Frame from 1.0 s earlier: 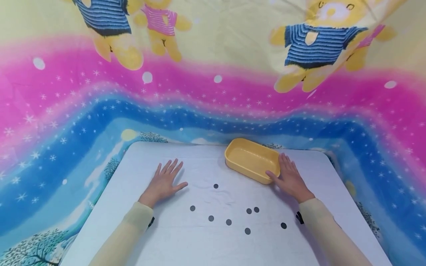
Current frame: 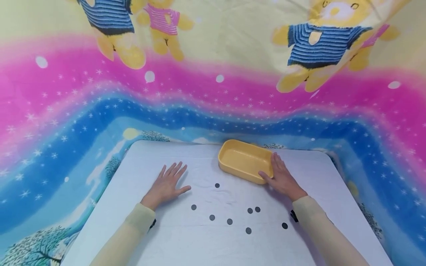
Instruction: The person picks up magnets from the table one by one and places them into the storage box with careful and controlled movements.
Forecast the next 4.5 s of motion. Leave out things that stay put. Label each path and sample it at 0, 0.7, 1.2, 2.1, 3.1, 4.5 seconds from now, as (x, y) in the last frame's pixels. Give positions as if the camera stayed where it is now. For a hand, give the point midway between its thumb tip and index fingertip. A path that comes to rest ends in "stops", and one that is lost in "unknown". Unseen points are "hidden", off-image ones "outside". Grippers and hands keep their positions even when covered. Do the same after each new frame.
yellow plastic storage box: (247, 162) (240, 162) (235, 163) hidden (229, 163) (229, 163)
small black round magnet: (217, 185) (217, 185) (217, 185) (217, 185) (216, 188) (220, 167)
left hand: (190, 178) (199, 183) (210, 188) (218, 187) (219, 187) (221, 168)

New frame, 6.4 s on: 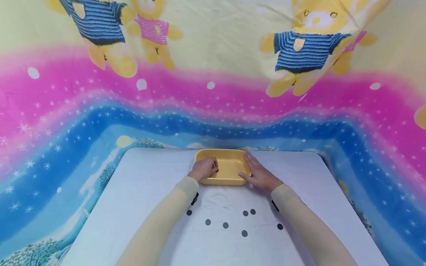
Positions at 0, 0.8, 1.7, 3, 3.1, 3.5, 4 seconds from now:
left hand: (219, 170) (213, 170) (198, 198) (192, 214) stops

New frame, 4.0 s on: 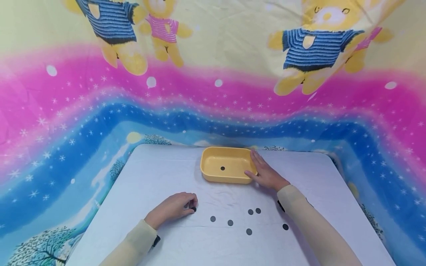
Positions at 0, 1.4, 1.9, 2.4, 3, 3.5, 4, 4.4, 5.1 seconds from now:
small black round magnet: (194, 209) (204, 180) (214, 172) (221, 169) (225, 168) (227, 170) stops
left hand: (197, 211) (207, 181) (217, 173) (222, 169) (227, 169) (230, 170) stops

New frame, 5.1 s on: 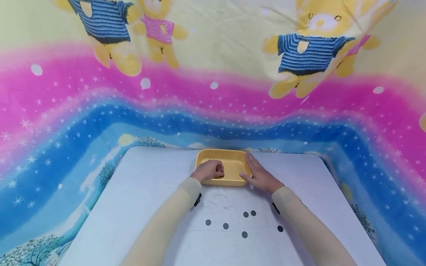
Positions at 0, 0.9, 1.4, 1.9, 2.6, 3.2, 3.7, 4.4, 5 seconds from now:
left hand: (225, 175) (226, 169) (221, 174) (214, 184) (210, 203) (210, 216) (212, 223) stops

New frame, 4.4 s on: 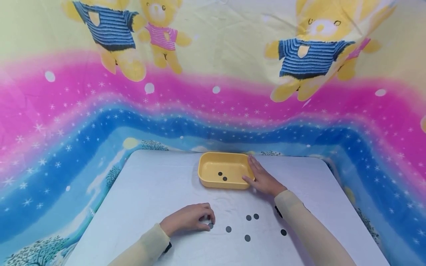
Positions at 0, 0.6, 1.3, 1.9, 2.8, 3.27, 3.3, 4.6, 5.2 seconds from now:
small black round magnet: (210, 225) (209, 225) (209, 223) (210, 203) (214, 179) (216, 175) (216, 174) (219, 176) (218, 177)
left hand: (214, 228) (212, 227) (211, 225) (212, 204) (217, 180) (218, 175) (218, 175) (222, 176) (222, 178)

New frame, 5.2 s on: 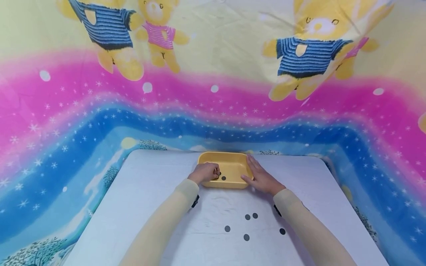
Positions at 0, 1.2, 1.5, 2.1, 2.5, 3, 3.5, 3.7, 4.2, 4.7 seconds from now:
left hand: (220, 177) (222, 173) (223, 173) (224, 185) (225, 195) (229, 214) (230, 225) (230, 228) (230, 231) (230, 233)

